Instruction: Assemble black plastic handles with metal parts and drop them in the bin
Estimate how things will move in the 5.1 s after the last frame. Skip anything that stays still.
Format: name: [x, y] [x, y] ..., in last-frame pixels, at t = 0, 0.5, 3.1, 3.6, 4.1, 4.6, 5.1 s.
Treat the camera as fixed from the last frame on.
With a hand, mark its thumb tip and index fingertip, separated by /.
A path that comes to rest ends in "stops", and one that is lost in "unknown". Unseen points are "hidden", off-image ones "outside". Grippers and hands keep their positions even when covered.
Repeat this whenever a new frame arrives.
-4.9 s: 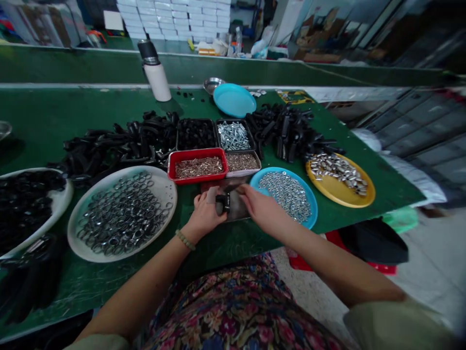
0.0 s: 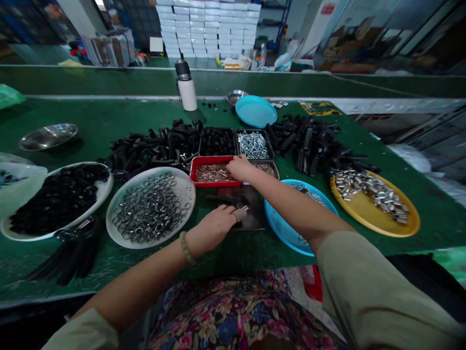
wooden-handled hammer: hidden hidden hidden [274, 204] [257, 202] [337, 229] [337, 229]
black plastic handle body: [224, 200] [228, 213] [236, 210] [236, 209] [234, 209] [243, 203] [236, 206]
shiny metal sleeve: [244, 209] [244, 205] [248, 205] [246, 204] [250, 197] [255, 190] [244, 199]
black plastic lever handle: [232, 193] [229, 200] [221, 201] [232, 196] [235, 198] [249, 212] [251, 218]
small pink-handled pin tool: [292, 216] [292, 216] [292, 216] hidden hidden hidden [259, 202]
left hand: [232, 213]/[242, 209] [223, 169]/[228, 165] [236, 215]/[240, 205] [232, 216]/[237, 203] [232, 216]/[233, 196] [240, 206]/[246, 202] [238, 222]/[240, 212]
right hand: [231, 173]/[230, 173] [242, 176]/[242, 176] unknown

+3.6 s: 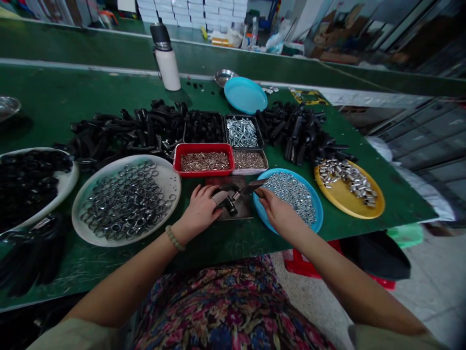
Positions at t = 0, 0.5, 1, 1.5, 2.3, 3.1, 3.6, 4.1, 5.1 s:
wooden-handled hammer: [264, 194] [247, 193] [320, 217] stops
black plastic handle body: [225, 201] [224, 201] [233, 195] [225, 198] [223, 198] [223, 197] [222, 197] [226, 200] [225, 204]
shiny metal sleeve: [236, 195] [240, 189] [245, 182] [234, 190] [233, 189] [232, 189] [231, 189] [233, 190] hidden
black plastic lever handle: [221, 188] [225, 190] [239, 203] [241, 209] stops
small pink-handled pin tool: hidden hidden hidden [250, 194] [242, 194] [243, 195] [241, 194] [271, 187] hidden
left hand: [221, 209]/[227, 194] [221, 208]/[222, 188] [229, 198]/[235, 194] [227, 215]/[229, 204] [227, 214]/[229, 203] [227, 214]/[228, 203] [226, 214]/[229, 202] [227, 207]/[226, 196] [241, 170]/[241, 172]
right hand: [263, 200]/[257, 191] [251, 200]/[246, 192] [284, 208]/[274, 201] [256, 192]/[254, 191] [243, 186]/[245, 188] [247, 192]/[248, 193] [246, 192]/[247, 194] [275, 189]/[274, 188] [243, 181]/[240, 182]

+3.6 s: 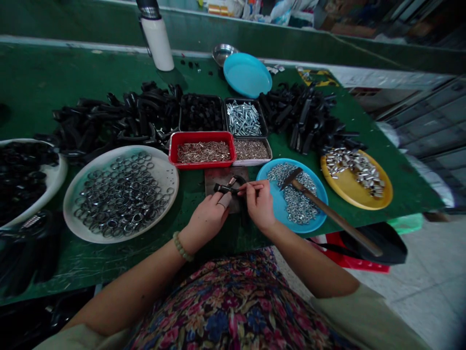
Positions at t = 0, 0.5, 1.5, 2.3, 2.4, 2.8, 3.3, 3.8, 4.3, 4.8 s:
wooden-handled hammer: [323, 206] [323, 206] [323, 206] [323, 206] [323, 206] [308, 198] [272, 183] [265, 198] [288, 195] [290, 203]
black plastic handle body: [222, 191] [226, 194] [225, 197] [231, 190] [231, 190] [230, 191] [228, 187] [226, 197] [226, 197] [234, 190]
small pink-handled pin tool: [243, 188] [274, 178] hidden hidden hidden [266, 187] stops
left hand: [227, 208]/[230, 195] [227, 201]/[227, 189] [243, 161]/[243, 163] [233, 194]/[232, 192] [233, 196]/[233, 192] [232, 203]/[233, 195] [231, 203]/[234, 193] [245, 145]/[244, 148] [251, 140]/[253, 141] [239, 192]/[238, 191]
right hand: [248, 185]/[249, 187] [279, 181]/[278, 181] [244, 173]/[241, 174] [248, 178]/[243, 175] [267, 177]/[263, 170] [301, 200]/[297, 188] [264, 189]/[257, 171] [263, 204]/[258, 185] [283, 198]/[279, 182] [282, 203]/[276, 187]

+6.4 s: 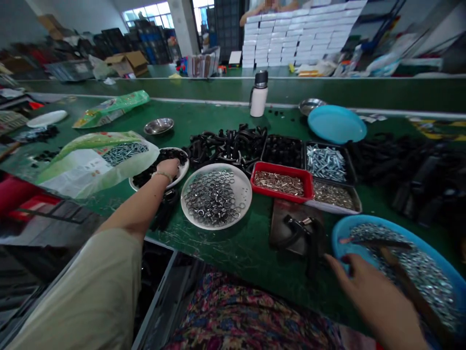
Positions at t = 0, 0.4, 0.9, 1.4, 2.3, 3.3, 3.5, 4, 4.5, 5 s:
black plastic handle body: [294, 230] [297, 240] [306, 245] [299, 232] [158, 203] hidden hidden hidden hidden hidden
shiny metal sleeve: [307, 222] [300, 213] [309, 217] hidden hidden hidden hidden hidden hidden hidden
black plastic lever handle: [314, 250] [322, 242] [329, 250] [314, 238] [167, 207] hidden hidden hidden hidden hidden
small black plastic cap: hidden [242, 182] [299, 229] hidden hidden hidden hidden hidden hidden hidden
silver metal valve stem: hidden hidden hidden hidden hidden [324, 217] [307, 227] [307, 225] [286, 228] [296, 240]
black plastic collar: hidden hidden hidden hidden hidden hidden hidden [297, 230] [292, 236] [301, 253]
left hand: [189, 161]/[181, 168] [239, 184]/[237, 182] [299, 227]/[296, 221] [298, 246]/[298, 235] [159, 203]/[154, 197] [304, 183]/[300, 183] [309, 208]/[303, 206] [305, 240]/[304, 229] [258, 218]/[259, 215] [290, 232]/[283, 215]

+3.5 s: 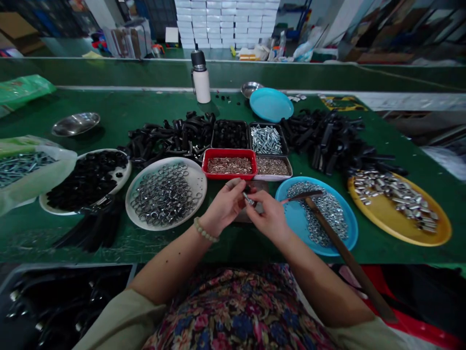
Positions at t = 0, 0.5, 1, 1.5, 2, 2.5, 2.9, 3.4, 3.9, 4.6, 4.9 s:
silver metal valve stem: [248, 199] [246, 197] [234, 205] [240, 213] [336, 220] [311, 215] [275, 226] [266, 214] [257, 203] [254, 203] [258, 207]
black plastic collar: hidden [239, 205] [240, 211] [245, 223] [344, 220] [315, 228] [281, 236] [272, 220] [265, 212] [259, 215] [260, 216]
black plastic handle body: hidden hidden hidden hidden hidden hidden hidden hidden [178, 137] [188, 163] [244, 197]
left hand: [245, 182]/[242, 182] [244, 211]/[244, 202] [210, 204]/[212, 200] [235, 208]/[230, 195] [317, 218]/[323, 217] [305, 210]/[303, 208] [275, 221]/[277, 216] [258, 199]/[267, 187] [189, 147]/[186, 141] [191, 149]/[188, 145] [249, 202]/[247, 187]
right hand: [247, 205]/[245, 202] [247, 210]/[248, 196] [239, 212]/[237, 209] [252, 232]/[240, 223] [347, 222]/[345, 214] [319, 232]/[314, 223] [287, 241]/[275, 233] [275, 218]/[272, 211] [267, 213]/[264, 208] [265, 222]/[253, 213] [269, 227]/[253, 217]

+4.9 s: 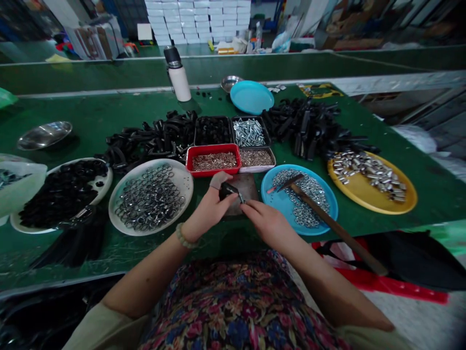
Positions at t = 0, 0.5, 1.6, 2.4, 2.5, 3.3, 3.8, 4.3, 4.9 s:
wooden-handled hammer: [326, 218] [326, 218] [326, 218] [326, 218] [326, 218] [311, 197] [265, 186] [333, 211] [325, 203]
silver metal valve stem: [241, 198] [247, 209] hidden hidden hidden hidden hidden hidden hidden
black plastic collar: [244, 207] [251, 216] hidden hidden hidden hidden hidden hidden hidden
black plastic handle body: [226, 191] [228, 210] [227, 197] [234, 195] [235, 196] [236, 196] [236, 196] [237, 188] [235, 187]
left hand: [231, 195]/[227, 181] [247, 203]/[239, 192] [235, 206]/[237, 179] [235, 206]/[234, 186] [235, 206]/[234, 187] [237, 206]/[234, 187] [237, 204]/[234, 184] [232, 179]/[241, 180] [246, 183]/[233, 171]
right hand: [253, 216]/[237, 209] [255, 218]/[246, 212] [234, 175]/[234, 176] [237, 174]/[234, 176] [242, 184]/[239, 185] [291, 192]/[297, 184] [258, 192]/[252, 183] [319, 191]/[318, 186] [346, 173]/[346, 170]

